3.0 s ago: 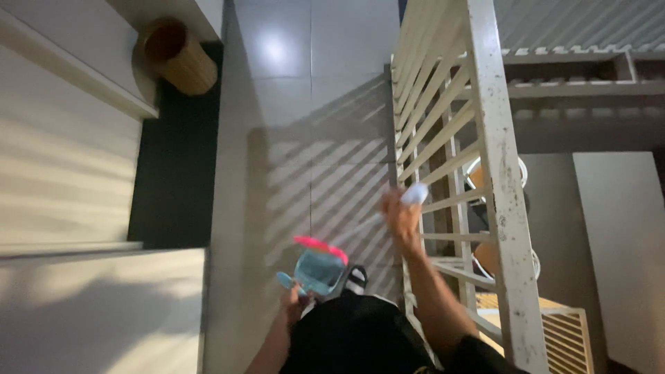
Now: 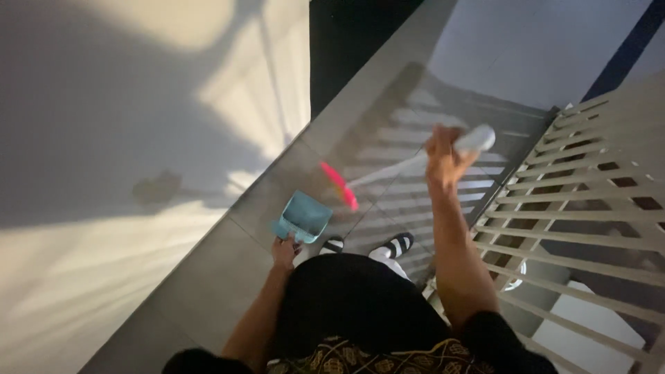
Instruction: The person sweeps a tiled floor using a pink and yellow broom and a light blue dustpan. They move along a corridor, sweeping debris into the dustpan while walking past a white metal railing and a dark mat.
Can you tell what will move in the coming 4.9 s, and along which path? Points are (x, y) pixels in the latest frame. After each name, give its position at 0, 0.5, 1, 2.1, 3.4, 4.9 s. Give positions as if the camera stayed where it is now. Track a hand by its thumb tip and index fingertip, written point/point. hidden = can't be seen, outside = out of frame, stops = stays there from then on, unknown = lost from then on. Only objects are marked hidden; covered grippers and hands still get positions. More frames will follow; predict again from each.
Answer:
pink and yellow broom with white handle: (341, 187) (323, 145) (302, 205) (375, 212) (496, 286) (333, 293)
light blue dustpan: (303, 218) (287, 225) (291, 229) (332, 214) (380, 272) (312, 264)
left hand: (291, 233)/(290, 236) (270, 247)/(266, 247) (274, 241)/(273, 238) (321, 227)/(318, 228) (354, 280)/(343, 274) (287, 301)/(284, 298)
right hand: (473, 147)/(462, 132) (317, 190)/(320, 190) (473, 160)/(479, 165) (480, 276)/(477, 285) (436, 334)/(436, 332) (418, 337)/(428, 356)

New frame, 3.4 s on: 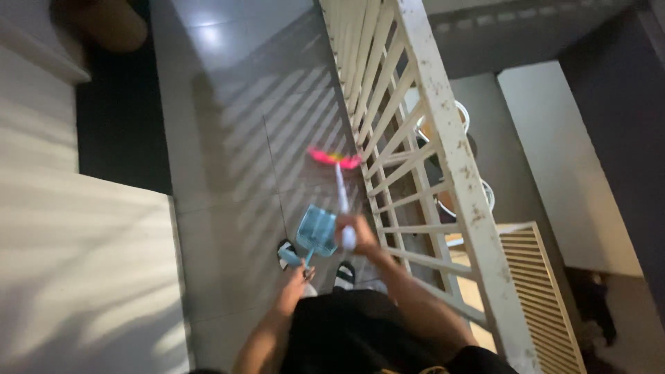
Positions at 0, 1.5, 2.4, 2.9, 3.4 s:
pink and yellow broom with white handle: (337, 160) (229, 295) (181, 339) (186, 303) (142, 331)
light blue dustpan: (317, 232) (267, 283) (246, 320) (233, 337) (216, 351)
left hand: (303, 258)/(297, 262) (277, 326)/(275, 327) (245, 356)/(251, 356) outside outside
right hand: (339, 234)/(342, 231) (300, 255)/(319, 258) (252, 302)/(268, 305) (230, 316)/(240, 311) (202, 285)/(214, 279)

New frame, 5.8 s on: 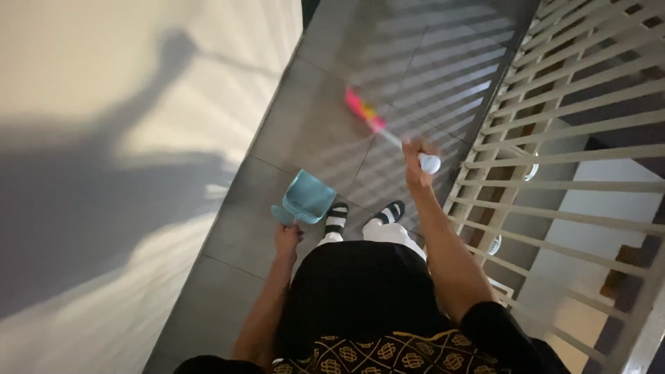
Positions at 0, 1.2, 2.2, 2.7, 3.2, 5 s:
pink and yellow broom with white handle: (367, 112) (420, 157) (455, 207) (502, 172) (426, 213) (372, 209)
light blue dustpan: (308, 198) (389, 201) (388, 214) (387, 226) (383, 228) (347, 222)
left hand: (296, 223)/(292, 221) (384, 222)/(372, 221) (363, 239)/(364, 245) (362, 243)/(356, 246) (361, 245)/(355, 249) (331, 251)/(328, 250)
right hand: (412, 144)/(421, 163) (479, 189)/(470, 202) (490, 222)/(483, 234) (521, 220)/(514, 225) (524, 268)/(497, 272) (483, 226)/(464, 239)

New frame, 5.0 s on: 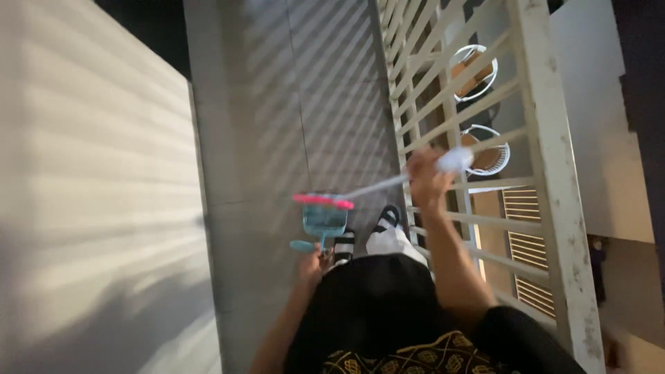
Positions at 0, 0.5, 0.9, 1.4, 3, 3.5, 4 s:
pink and yellow broom with white handle: (326, 202) (378, 147) (377, 202) (394, 191) (413, 239) (386, 195) (368, 263)
light blue dustpan: (324, 219) (348, 214) (352, 216) (371, 217) (384, 246) (366, 252) (356, 259)
left hand: (327, 253)/(325, 254) (347, 238)/(353, 240) (368, 237)/(365, 243) (366, 236)/(363, 242) (390, 272)/(389, 273) (390, 292)/(383, 286) (362, 271)/(364, 272)
right hand: (422, 155)/(415, 175) (423, 166)/(427, 180) (562, 213)/(545, 226) (456, 211)/(451, 232) (486, 229)/(486, 244) (495, 233)/(496, 221) (479, 223)/(468, 222)

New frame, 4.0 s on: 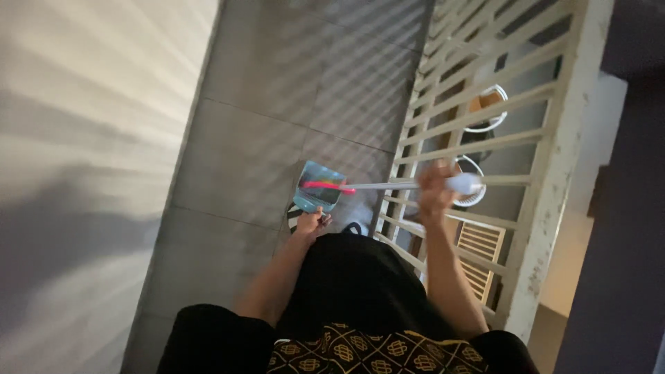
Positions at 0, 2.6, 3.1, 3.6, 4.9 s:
pink and yellow broom with white handle: (331, 187) (233, 195) (201, 142) (201, 191) (234, 139)
light blue dustpan: (318, 193) (238, 179) (204, 197) (217, 198) (240, 219)
left hand: (320, 205)/(320, 209) (228, 189)/(235, 194) (187, 208)/(198, 216) (195, 223)/(198, 225) (238, 256)/(238, 257)
right hand: (447, 184)/(438, 180) (335, 67)/(332, 89) (249, 113)/(259, 117) (275, 26)/(278, 44) (310, 130)/(306, 125)

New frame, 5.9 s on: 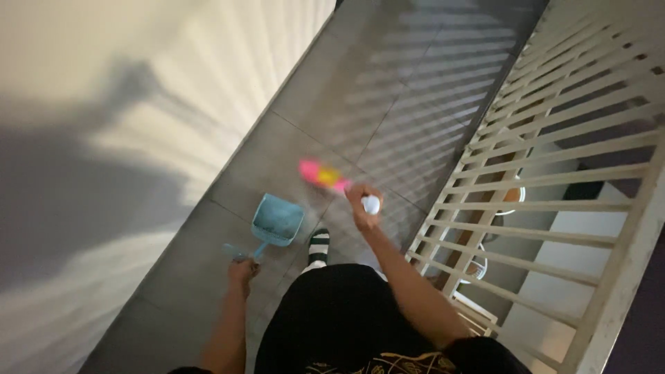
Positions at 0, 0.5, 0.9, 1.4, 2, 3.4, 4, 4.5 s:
pink and yellow broom with white handle: (326, 177) (290, 175) (253, 147) (227, 218) (220, 250) (358, 127) (440, 96) (462, 68)
light blue dustpan: (276, 220) (256, 223) (230, 230) (239, 241) (241, 252) (296, 223) (363, 159) (390, 128)
left hand: (252, 260)/(249, 261) (246, 261)/(245, 262) (219, 271)/(219, 276) (221, 284)/(225, 291) (224, 294)/(229, 296) (286, 242)/(275, 253) (359, 178)/(345, 185) (385, 149)/(376, 151)
right hand: (349, 191)/(353, 202) (428, 94)/(428, 108) (263, 205)/(278, 208) (325, 138)/(331, 158) (329, 194)/(328, 195) (427, 156)/(418, 158) (621, 79)/(594, 104) (511, 86)/(503, 108)

